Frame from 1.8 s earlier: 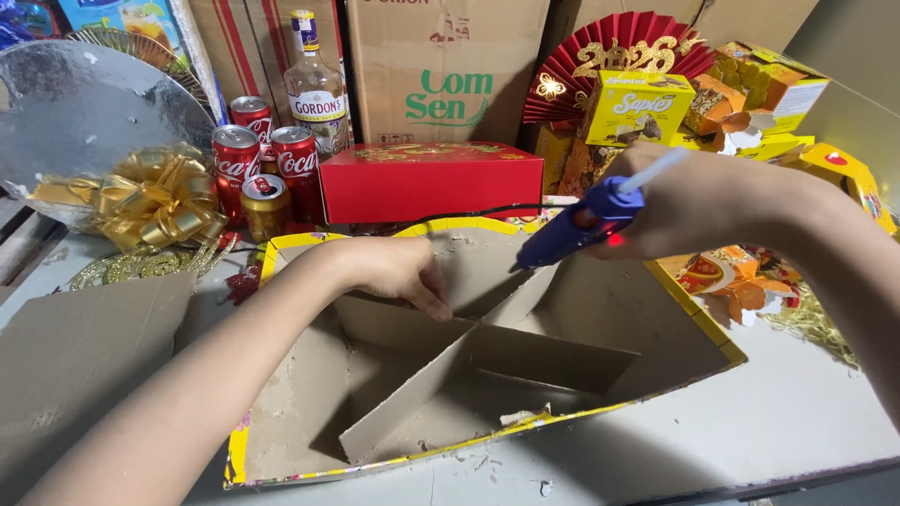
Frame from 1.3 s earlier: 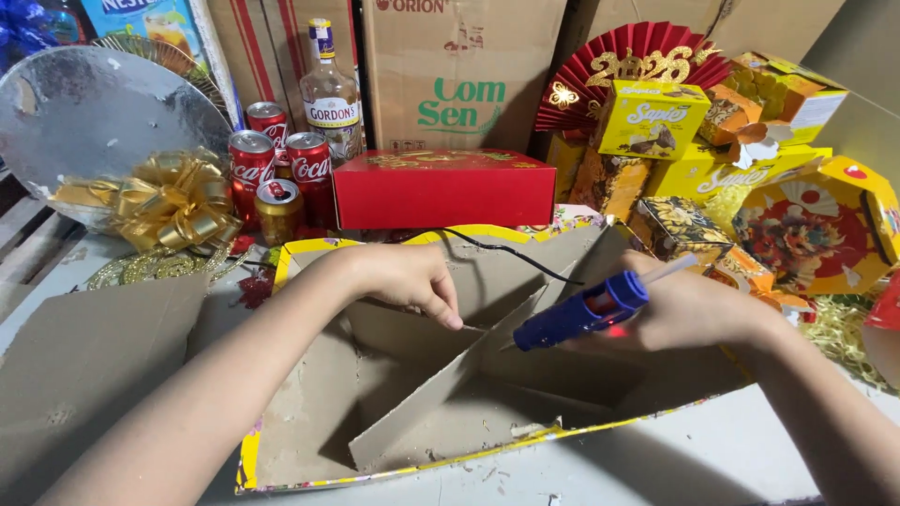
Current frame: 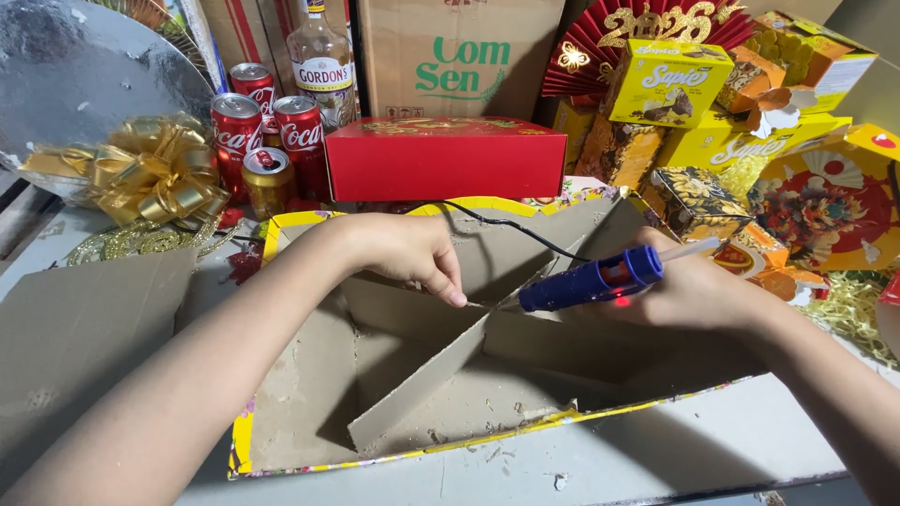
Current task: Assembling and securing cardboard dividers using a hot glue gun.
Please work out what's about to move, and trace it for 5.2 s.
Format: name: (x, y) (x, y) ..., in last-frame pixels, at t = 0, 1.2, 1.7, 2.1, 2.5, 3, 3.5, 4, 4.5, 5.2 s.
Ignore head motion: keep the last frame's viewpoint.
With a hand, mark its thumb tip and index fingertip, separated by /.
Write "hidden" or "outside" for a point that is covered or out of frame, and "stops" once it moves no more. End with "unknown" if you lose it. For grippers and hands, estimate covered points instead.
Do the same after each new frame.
blue hot glue gun: (592, 282) (617, 278) (613, 284) (622, 275) (631, 287) (621, 294) (664, 261) (643, 261) (617, 275) (621, 277)
right hand: (605, 309)/(628, 276) (626, 308)/(626, 249) (625, 315)/(620, 254) (632, 311)/(655, 268) (644, 319)/(661, 281) (633, 327)/(650, 285) (651, 293)/(676, 290) (647, 296)/(638, 292) (636, 298)/(647, 295) (640, 303)/(663, 299)

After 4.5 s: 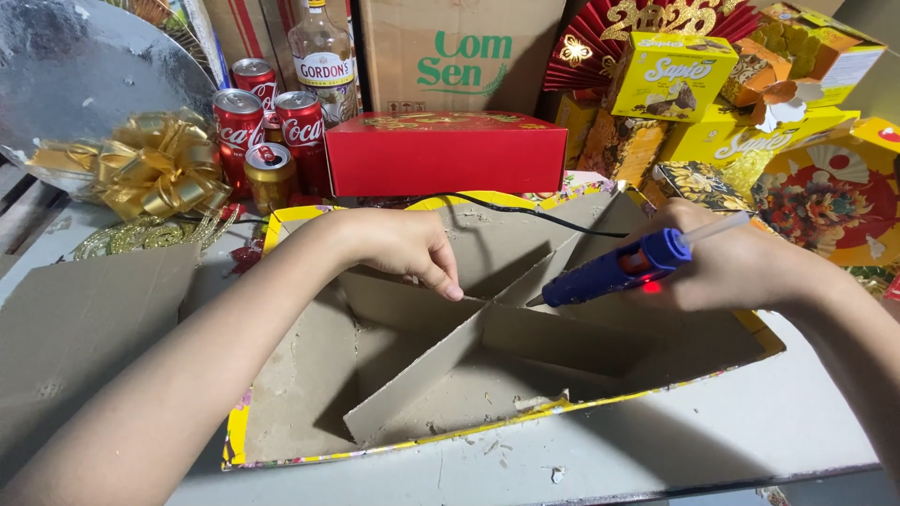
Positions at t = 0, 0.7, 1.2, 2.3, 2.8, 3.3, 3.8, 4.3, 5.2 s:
blue hot glue gun: (619, 270) (623, 272) (629, 270) (640, 272) (648, 265) (641, 267) (644, 266) (650, 265) (654, 268)
right hand: (637, 292)/(649, 290) (642, 298)/(665, 294) (650, 298)/(684, 288) (669, 301)/(699, 290) (673, 286)/(682, 294) (683, 289)/(691, 293) (678, 288)/(692, 288) (699, 280)/(717, 271) (684, 284)/(726, 273)

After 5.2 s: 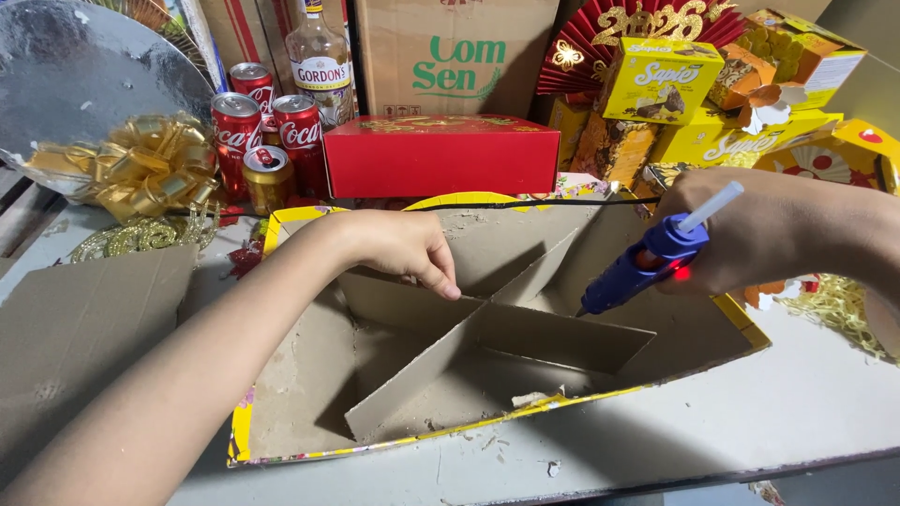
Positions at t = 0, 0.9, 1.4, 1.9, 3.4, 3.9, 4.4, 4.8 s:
blue hot glue gun: (644, 264) (647, 269) (703, 164) (698, 260) (712, 281) (716, 281) (713, 282) (710, 275)
right hand: (673, 279)/(713, 268) (677, 285)/(716, 271) (674, 237)/(646, 213) (735, 259)/(745, 262) (743, 278)/(762, 292) (746, 279)/(766, 282) (748, 279)/(760, 292) (740, 276)/(759, 274)

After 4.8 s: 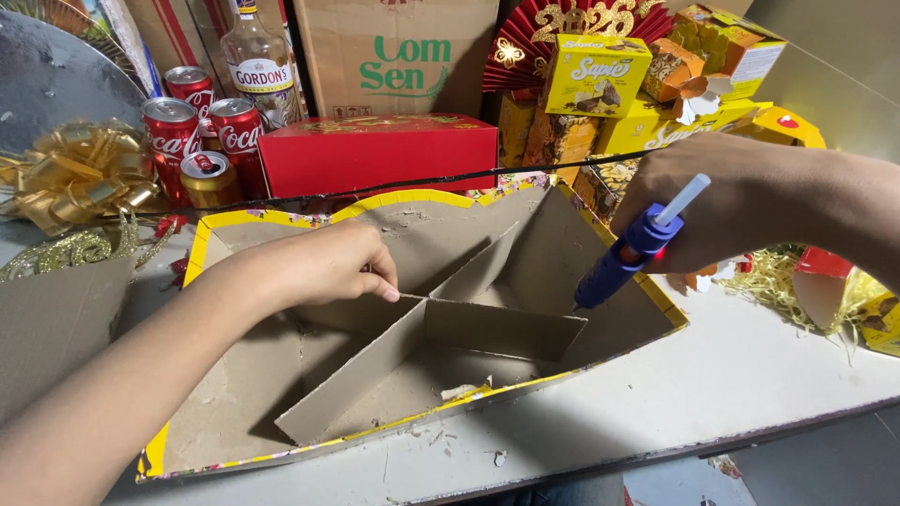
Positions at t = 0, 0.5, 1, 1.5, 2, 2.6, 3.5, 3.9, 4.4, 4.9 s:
blue hot glue gun: (629, 256) (624, 262) (625, 254) (618, 264) (614, 253) (606, 259) (604, 255) (598, 261) (600, 250) (596, 260)
right hand: (654, 255)/(670, 253) (658, 261)/(661, 275) (682, 271)/(667, 259) (638, 259)/(657, 274) (629, 253)/(650, 254) (620, 261)/(648, 257) (627, 252)/(654, 247) (619, 257)/(648, 252) (623, 250)/(655, 241) (618, 260)/(645, 253)

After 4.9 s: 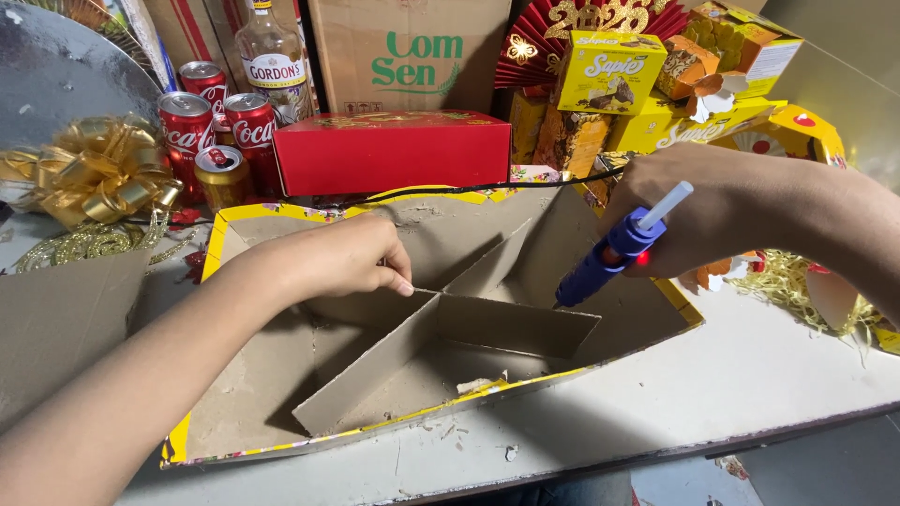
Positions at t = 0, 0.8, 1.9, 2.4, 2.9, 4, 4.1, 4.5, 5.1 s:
blue hot glue gun: (610, 257) (613, 247) (602, 249) (595, 256) (589, 250) (375, 65) (353, 111) (341, 192) (341, 188)
left hand: (404, 292)/(405, 291) (403, 291)/(404, 292) (404, 290)/(403, 291) (405, 290)/(404, 292) (404, 289)/(401, 292) (198, 314)/(218, 309) (156, 326)/(210, 297) (203, 355)/(270, 358) (256, 284)/(264, 256)
right hand: (633, 257)/(661, 250) (630, 249)/(660, 243) (628, 250)/(653, 241) (616, 262)/(629, 255) (606, 256)/(621, 247) (344, 135)/(374, 134) (340, 175)/(376, 167) (337, 234)/(360, 224) (335, 234)/(362, 221)

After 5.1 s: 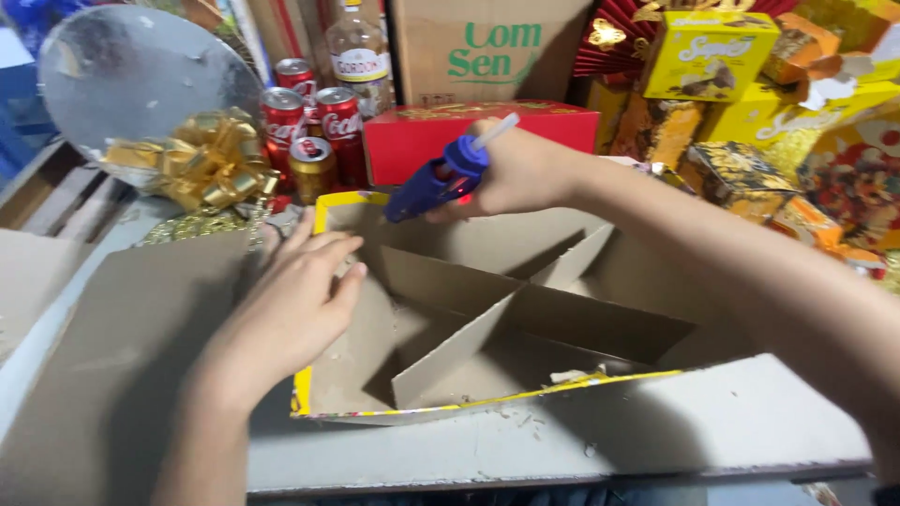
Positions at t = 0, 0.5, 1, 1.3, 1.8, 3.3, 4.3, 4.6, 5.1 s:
blue hot glue gun: (439, 179) (433, 194) (435, 199) (434, 202) (435, 199) (443, 198) stops
left hand: (358, 267)/(361, 242) (350, 272)/(368, 246) (347, 277)/(378, 258) (346, 275)/(374, 261) (349, 275)/(373, 269) (351, 274)/(371, 273) (349, 275)/(360, 299) (350, 266)/(358, 286) (348, 276)/(356, 305)
right hand: (432, 223)/(456, 211) (441, 229)/(432, 204) (446, 231)/(449, 213) (447, 233)/(450, 214) (448, 230)/(452, 213) (452, 227)/(469, 206) (464, 228)/(479, 211) (463, 231)/(476, 219) (463, 229)/(492, 210)

